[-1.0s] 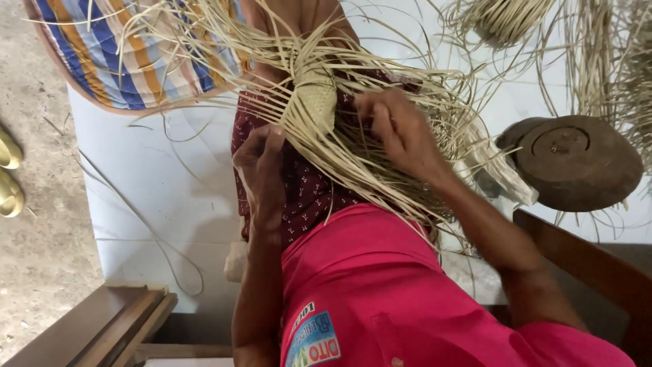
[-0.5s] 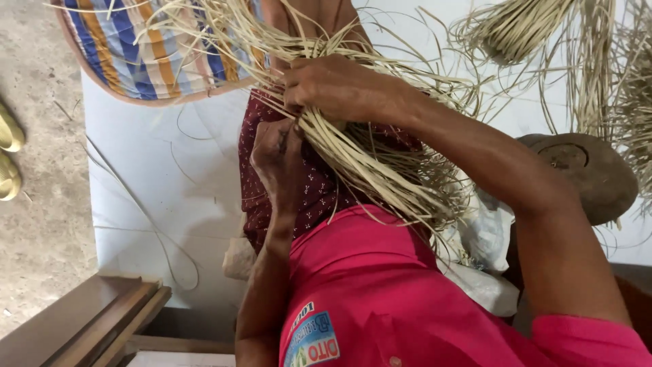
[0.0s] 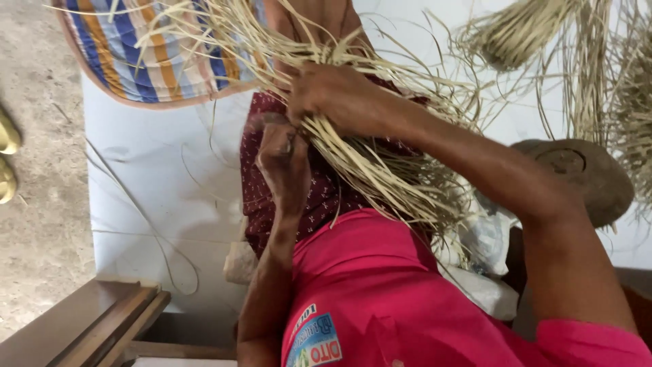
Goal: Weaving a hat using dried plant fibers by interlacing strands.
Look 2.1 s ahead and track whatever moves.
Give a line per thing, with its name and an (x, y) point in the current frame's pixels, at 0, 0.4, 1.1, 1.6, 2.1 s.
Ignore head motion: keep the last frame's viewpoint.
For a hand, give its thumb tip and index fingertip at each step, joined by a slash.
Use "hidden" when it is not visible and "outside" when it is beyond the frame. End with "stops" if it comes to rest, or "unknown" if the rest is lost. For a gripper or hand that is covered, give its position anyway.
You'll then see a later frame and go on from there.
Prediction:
left hand: (297, 129)/(307, 139) (289, 119)/(301, 118) (309, 127)/(305, 121) (306, 127)/(301, 121) (311, 130)/(306, 123)
right hand: (317, 104)/(302, 118) (322, 134)/(324, 132) (317, 117)/(314, 117) (324, 119)/(319, 127) (308, 105)/(298, 100)

